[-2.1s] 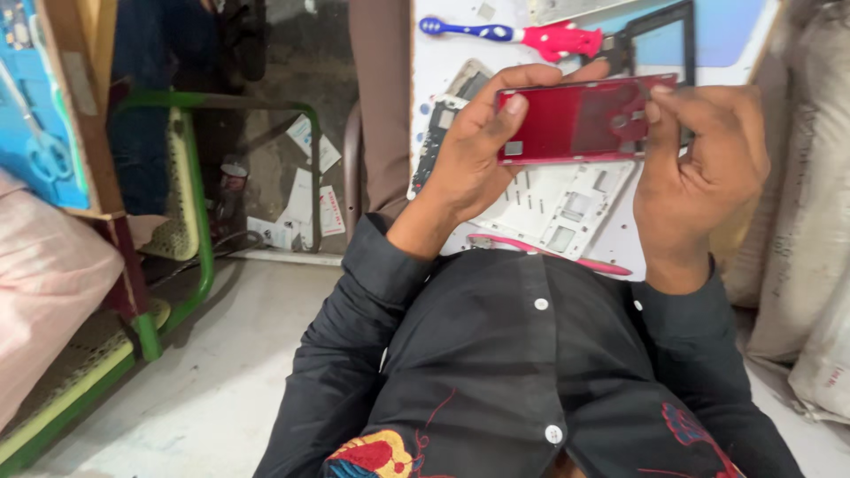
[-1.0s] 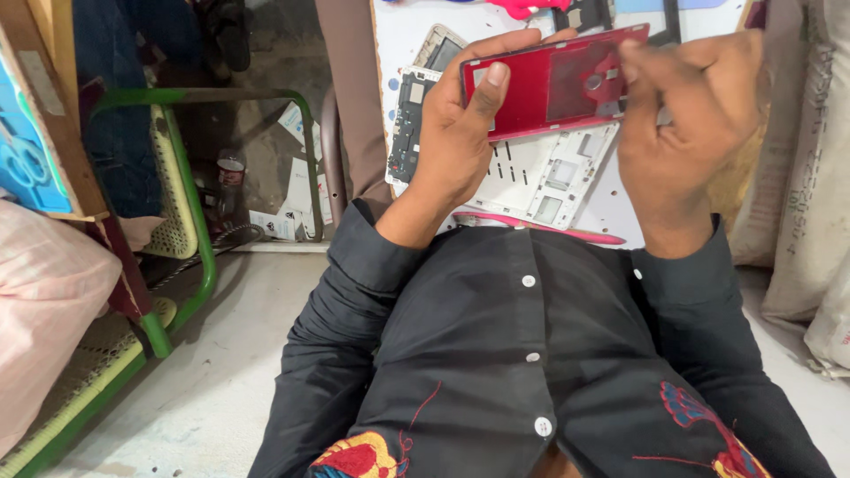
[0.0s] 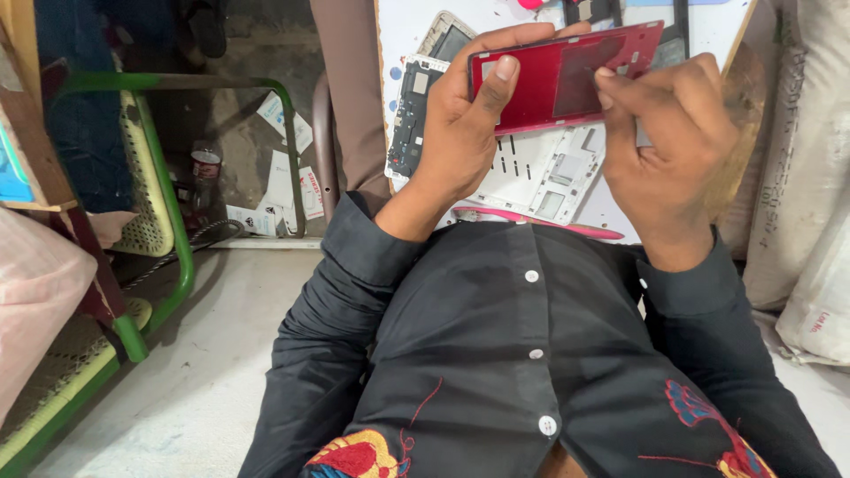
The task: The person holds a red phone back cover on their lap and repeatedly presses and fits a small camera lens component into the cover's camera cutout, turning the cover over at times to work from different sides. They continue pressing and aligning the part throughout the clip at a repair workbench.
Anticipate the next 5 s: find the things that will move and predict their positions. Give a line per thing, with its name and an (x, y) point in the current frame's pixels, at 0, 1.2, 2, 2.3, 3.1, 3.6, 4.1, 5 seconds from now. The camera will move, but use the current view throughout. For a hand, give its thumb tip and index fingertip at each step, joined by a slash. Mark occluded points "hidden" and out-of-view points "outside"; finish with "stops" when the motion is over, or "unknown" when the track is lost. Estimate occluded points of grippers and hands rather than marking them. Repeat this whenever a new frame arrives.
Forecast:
red phone back cover: (563, 80) (561, 94) (555, 81) (546, 67) (545, 76) (541, 83) (545, 82) (555, 84)
left hand: (507, 63)/(540, 46) (500, 71)/(536, 59) (500, 79)/(513, 48) (490, 57)/(502, 38) (501, 80)/(521, 76) (508, 84)/(521, 77) (516, 83)/(531, 72) (523, 80)/(539, 79)
right hand: (619, 89)/(617, 86) (657, 106)/(646, 93) (656, 96)/(650, 83) (629, 105)/(617, 91) (639, 95)/(640, 93) (657, 96)/(649, 104) (643, 90)/(647, 107) (660, 83)/(661, 102)

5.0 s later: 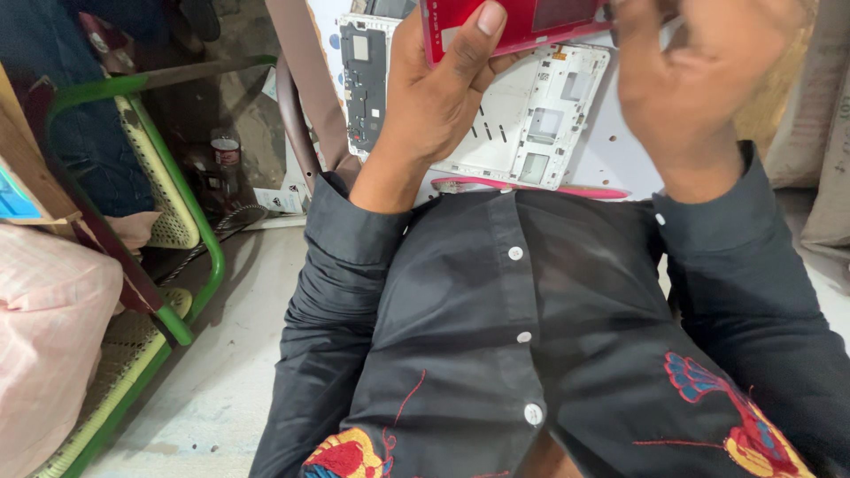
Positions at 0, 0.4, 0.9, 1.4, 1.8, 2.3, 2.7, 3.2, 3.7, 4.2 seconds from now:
red phone back cover: (521, 19) (523, 18) (528, 14) (533, 8) (535, 6) (537, 13) (534, 23) (536, 20) (537, 20) (541, 28)
left hand: (479, 21)/(503, 15) (481, 16)/(505, 10) (482, 15)/outside (486, 11)/outside (489, 9)/outside (487, 14)/(519, 0) (492, 16)/(525, 16) (491, 19)/(523, 4) (495, 22)/(526, 7) (500, 23)/(531, 15)
right hand: outside/(659, 18) outside/(651, 16) outside/(641, 5) outside outside/(647, 10) outside/(655, 7) outside/(694, 14) (657, 8)/(662, 25) (639, 19)/(642, 25) (650, 6)/(638, 21)

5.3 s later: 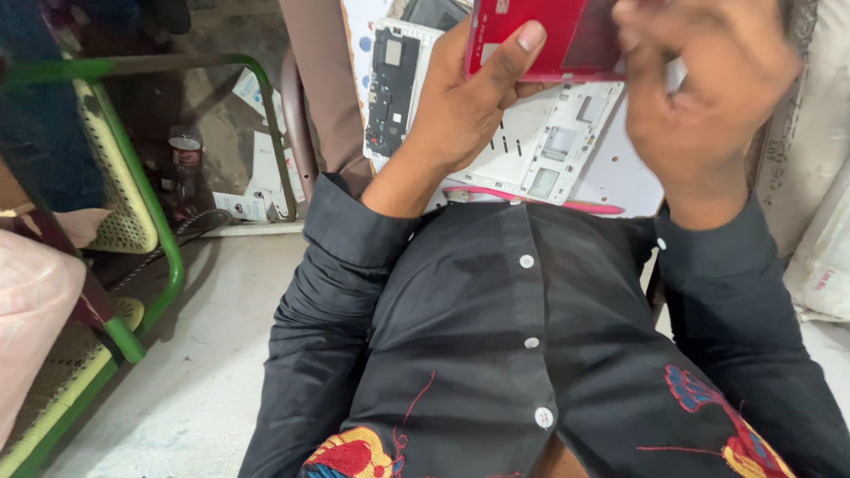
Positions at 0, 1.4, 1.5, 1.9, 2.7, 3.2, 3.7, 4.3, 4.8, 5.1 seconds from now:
red phone back cover: (563, 32) outside outside outside outside outside outside (576, 36) (573, 42) (575, 44)
left hand: (525, 34)/(550, 24) outside outside outside outside outside outside (558, 39)/(581, 43) (560, 47)/(582, 49) (566, 51)/(592, 45)
right hand: (662, 41)/(648, 41) outside outside outside (638, 10)/outside (650, 8)/(647, 4) (656, 24)/(656, 13) (648, 67)/(652, 60) (654, 66)/(654, 64) (652, 60)/(652, 61)

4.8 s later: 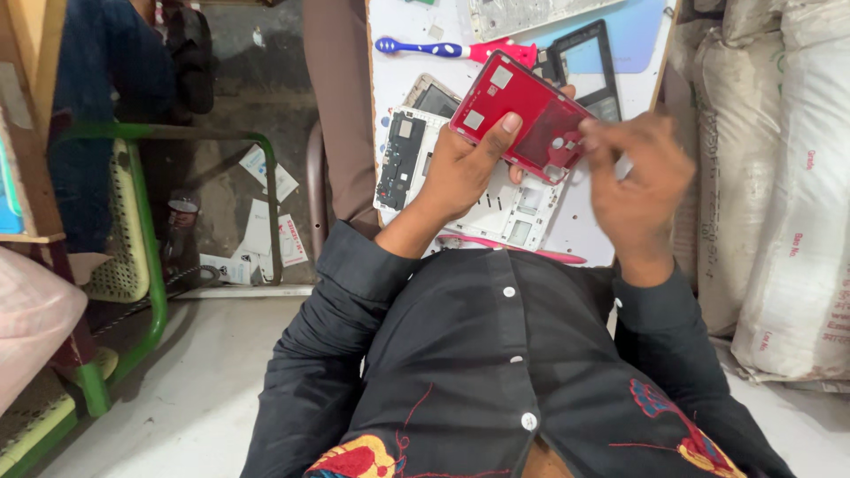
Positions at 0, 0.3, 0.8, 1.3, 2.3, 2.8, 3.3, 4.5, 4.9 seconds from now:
red phone back cover: (525, 117) (525, 117) (528, 124) (528, 131) (530, 143) stops
left hand: (515, 118)/(532, 123) (519, 120)/(539, 120) (522, 125)/(539, 140) (522, 126)/(535, 146) (523, 134)/(534, 147) (517, 137)/(529, 157) (519, 134)/(528, 156) stops
right hand: (586, 135)/(585, 133) (583, 131)/(583, 130) (594, 138)/(585, 135) (593, 152)/(584, 142) (596, 148)/(589, 141) (600, 155)/(600, 153) (597, 154)/(587, 144) (588, 154)/(574, 139) (594, 160)/(577, 148)

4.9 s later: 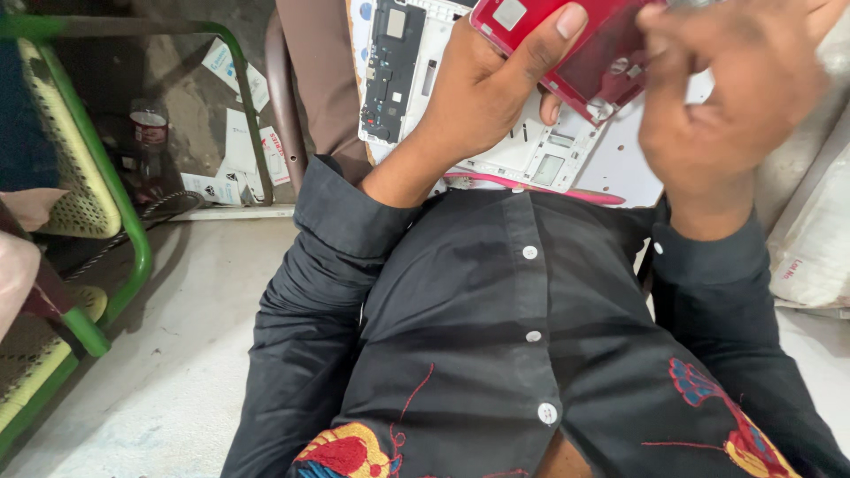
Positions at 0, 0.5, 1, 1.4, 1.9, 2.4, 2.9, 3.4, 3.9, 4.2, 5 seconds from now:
left hand: (569, 21)/(575, 56) (565, 24)/(568, 59) (562, 28)/(568, 67) (557, 30)/(565, 68) (560, 31)/(571, 64) (558, 30)/(568, 65) (554, 31)/(562, 69) (550, 32)/(561, 71) (554, 28)/(568, 69) stops
right hand: (663, 61)/(644, 44) (630, 57)/(613, 63) (628, 58)/(608, 66) (631, 66)/(617, 72) (641, 72)/(619, 83) (659, 75)/(632, 71) (619, 83)/(602, 87) (621, 86)/(608, 85) (647, 87)/(623, 84) (648, 80)/(633, 79) (643, 76)/(632, 88)

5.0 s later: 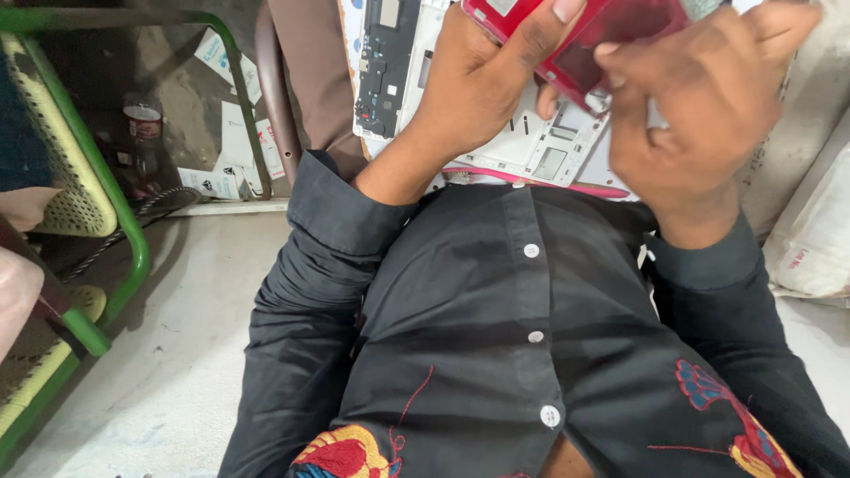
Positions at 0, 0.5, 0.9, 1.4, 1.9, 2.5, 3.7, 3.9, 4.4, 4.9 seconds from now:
red phone back cover: (574, 27) (572, 20) (570, 18) (569, 8) (568, 3) outside outside (565, 0) (563, 9) (561, 10)
left hand: (565, 6)/(575, 49) (560, 3)/(567, 53) (557, 7)/(571, 47) outside/(569, 50) outside/(574, 31) outside/(571, 19) outside/(557, 23) outside/(557, 30) outside/(551, 53) outside/(560, 44)
right hand: (653, 60)/(642, 74) (652, 63)/(629, 63) (652, 70)/(631, 65) (652, 66)/(625, 57) (678, 52)/(653, 51) (655, 51)/(639, 49) (633, 73)/(603, 69) (658, 53)/(626, 49) (667, 60)/(625, 58) (644, 62)/(616, 62)

